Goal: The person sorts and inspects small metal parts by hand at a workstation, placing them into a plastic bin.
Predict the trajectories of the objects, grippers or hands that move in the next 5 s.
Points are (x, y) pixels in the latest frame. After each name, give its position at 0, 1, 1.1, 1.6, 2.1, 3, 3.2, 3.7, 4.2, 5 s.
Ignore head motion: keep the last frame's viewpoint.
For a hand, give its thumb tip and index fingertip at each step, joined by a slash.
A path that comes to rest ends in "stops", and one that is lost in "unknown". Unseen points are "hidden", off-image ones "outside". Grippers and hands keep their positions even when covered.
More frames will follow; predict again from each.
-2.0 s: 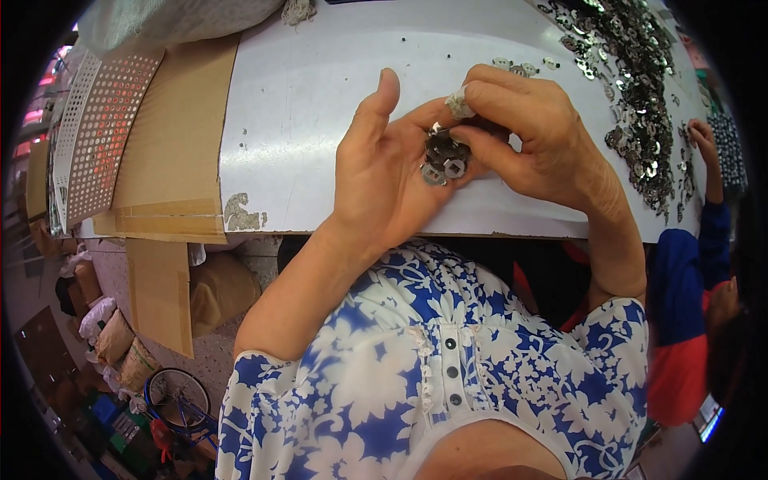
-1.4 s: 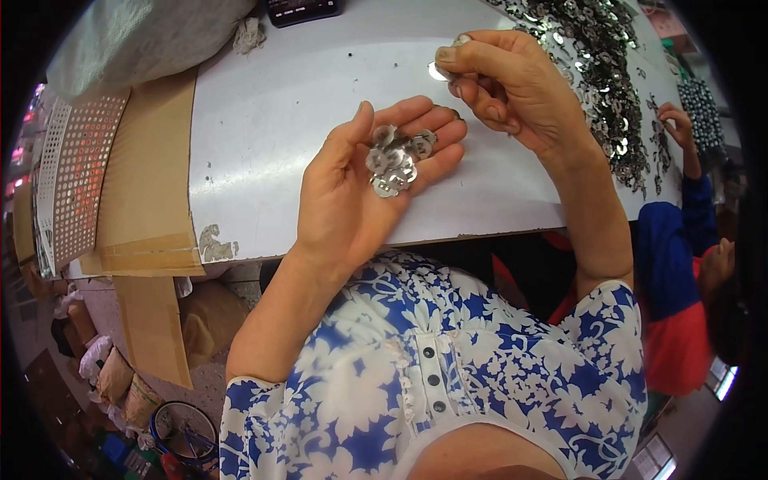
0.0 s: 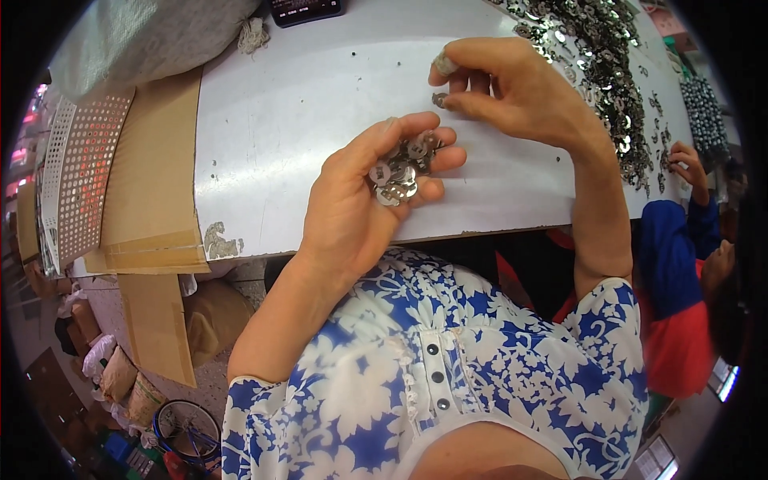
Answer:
handful of small metal plates: (402, 170) (406, 173) (409, 173) (419, 166) outside hidden hidden hidden hidden hidden
handful of small metal plates: hidden hidden hidden hidden hidden hidden (448, 65) (431, 48) (445, 69) (434, 76)
small round metal plate: hidden hidden hidden hidden hidden (496, 79) (496, 79) (496, 79) (496, 79) (477, 87)
left hand: (384, 121)/(431, 122) (395, 124)/(436, 129) (401, 124)/(439, 132) (402, 118)/(446, 128) outside (441, 72)/(443, 63) (442, 63)/(441, 53) (443, 48)/(466, 49) (454, 67)/(474, 53) (453, 59)/(468, 58)
right hand: (453, 98)/(449, 81) (504, 84)/(515, 74) (496, 90)/(507, 81) (487, 60)/(487, 51) (474, 70)/(475, 62) (505, 62)/(513, 60) (499, 61)/(507, 58) (495, 37)/(508, 32) (495, 49)/(508, 39) (497, 93)/(496, 89)

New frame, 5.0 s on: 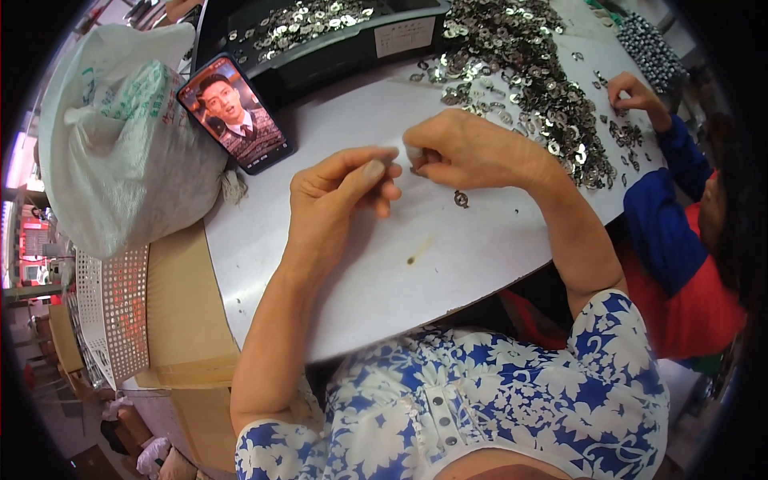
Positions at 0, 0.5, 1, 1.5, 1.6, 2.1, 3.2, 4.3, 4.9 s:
handful of small metal plates: (367, 190) (361, 200) (364, 207) (372, 206) (372, 208) (373, 214) (371, 206) (370, 198) (361, 207)
small round metal plate: (416, 168) (408, 148) hidden hidden hidden hidden hidden hidden hidden
left hand: (378, 166)/(393, 154) (355, 164)/(375, 173) (363, 156)/(384, 178) (377, 165)/(391, 177) (377, 167)/(391, 178) (374, 168)/(404, 181) (383, 174)/(399, 176) (347, 147)/(393, 158) (374, 180)/(390, 148)
right hand: (433, 169)/(431, 164) (426, 147)/(424, 137) (429, 127)/(439, 114) (445, 126)/(448, 120) (445, 132)/(447, 124) (424, 110)/(430, 103) (432, 70)/(425, 62) (397, 106)/(392, 99) (407, 104)/(404, 102)

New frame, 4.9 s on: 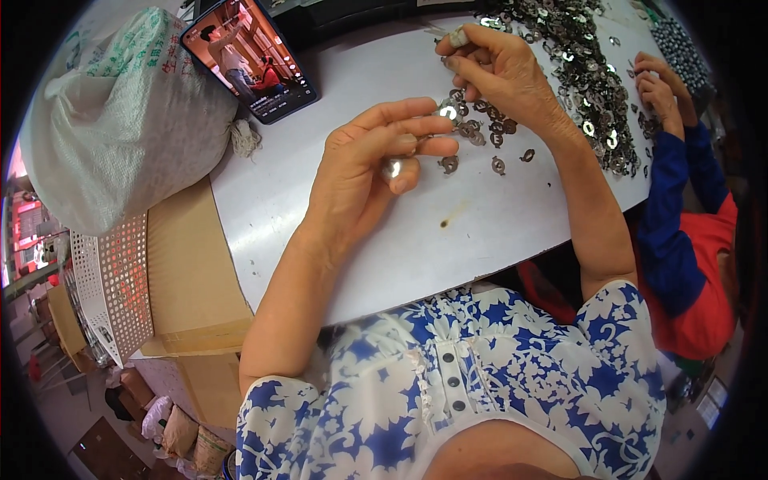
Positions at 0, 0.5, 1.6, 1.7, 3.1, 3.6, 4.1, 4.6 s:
handful of small metal plates: (394, 168) (397, 164) (384, 158) (385, 159) (392, 149) (407, 161) (394, 148) (381, 136)
small round metal plate: hidden hidden hidden hidden (324, 93) (324, 93) (366, 72) (400, 103)
left hand: (412, 140)/(428, 106) (389, 105)/(429, 121) (391, 116)/(407, 113) (393, 118)/(410, 116) (404, 106)/(423, 117) (424, 125)/(434, 123) (414, 111)/(422, 109) (390, 99)/(398, 95)
right hand: (446, 60)/(442, 57) (440, 75)/(428, 71) (471, 50)/(468, 49) (479, 49)/(478, 46) (427, 82)/(436, 76) (371, 82)/(364, 68) (391, 64)/(396, 65) (413, 84)/(417, 96)

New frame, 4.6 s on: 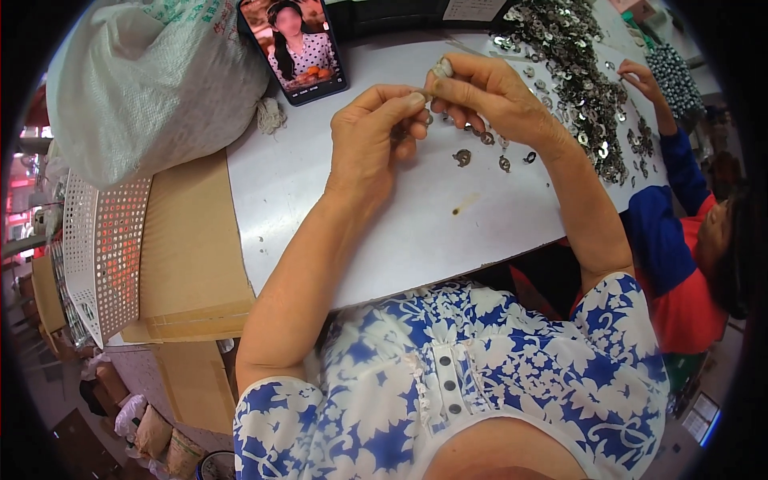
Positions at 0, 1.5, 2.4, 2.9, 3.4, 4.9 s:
left hand: (412, 96)/(418, 96) (412, 117)/(406, 110) (409, 130)/(399, 124) (401, 117)/(389, 113) (408, 123)/(395, 119) (393, 95)/(408, 107)
right hand: (434, 85)/(435, 97) (460, 96)/(458, 88) (456, 51)/(453, 57) (454, 88)/(453, 85) (470, 144)/(473, 134) (472, 118)/(484, 111)

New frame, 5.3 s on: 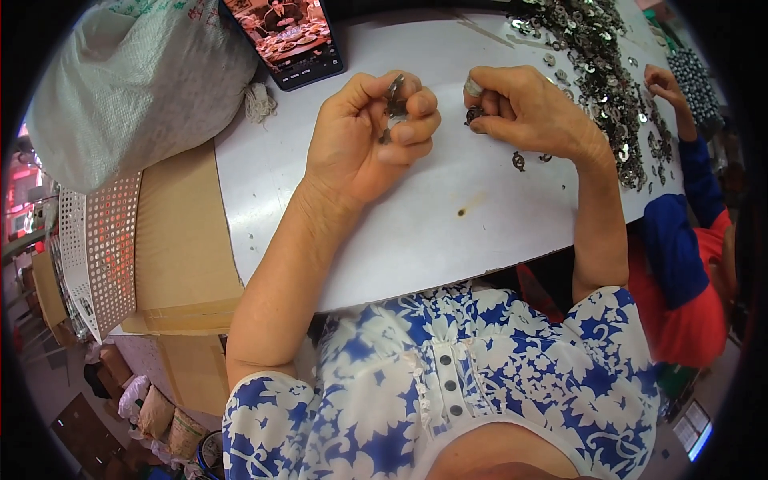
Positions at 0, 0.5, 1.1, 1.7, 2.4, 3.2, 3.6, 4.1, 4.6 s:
handful of small metal plates: (395, 106) (402, 122) (415, 136) (402, 112) (412, 137) (396, 135) (410, 124) (433, 123) hidden
left hand: (386, 76)/(397, 97) (398, 78)/(416, 99) (446, 97)/(445, 105) (453, 104)/(443, 107) (438, 90)/(441, 94) (394, 86)/(416, 103) (424, 79)/(427, 100) (457, 83)/(451, 102) unknown
right hand: (481, 125)/(490, 109) (483, 92)/(481, 96) (470, 90)/(457, 91) (464, 99)/(449, 97) (465, 110)/(449, 105) (447, 135)/(451, 130) (442, 92)/(446, 99) (479, 50)/(459, 36) (512, 35)/(508, 30)

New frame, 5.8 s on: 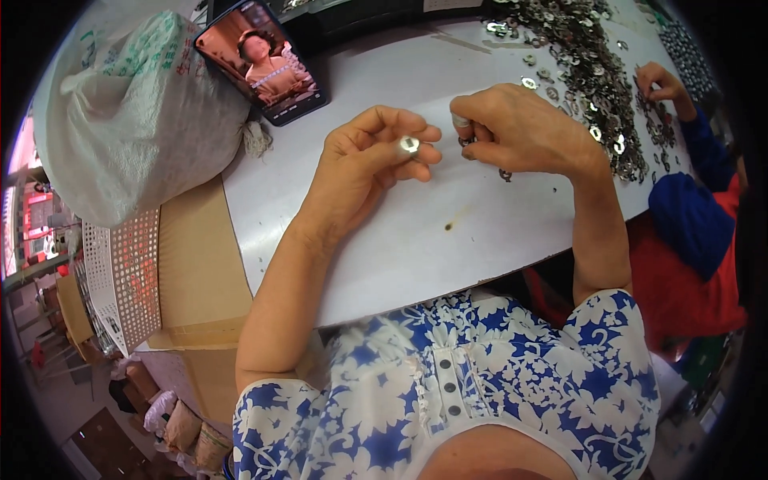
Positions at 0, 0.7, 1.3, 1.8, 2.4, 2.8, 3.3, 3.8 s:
small stack of metal plates: (408, 146) (415, 150) (413, 154) (402, 146) (401, 162) (399, 163) (397, 164) (392, 162)
left hand: (405, 137)/(419, 125) (411, 153)/(424, 116) (409, 141)/(420, 116) (389, 135)/(409, 116) (407, 135)/(428, 128) (418, 140)/(434, 131) (410, 133)/(429, 133) (407, 137)/(427, 131)
right hand: (476, 146)/(482, 136) (441, 132)/(451, 138) (463, 128)/(472, 123) (476, 142)/(482, 134) (476, 140)/(481, 127) (451, 125)/(457, 126) (516, 181)/(515, 159) (475, 137)/(479, 125)

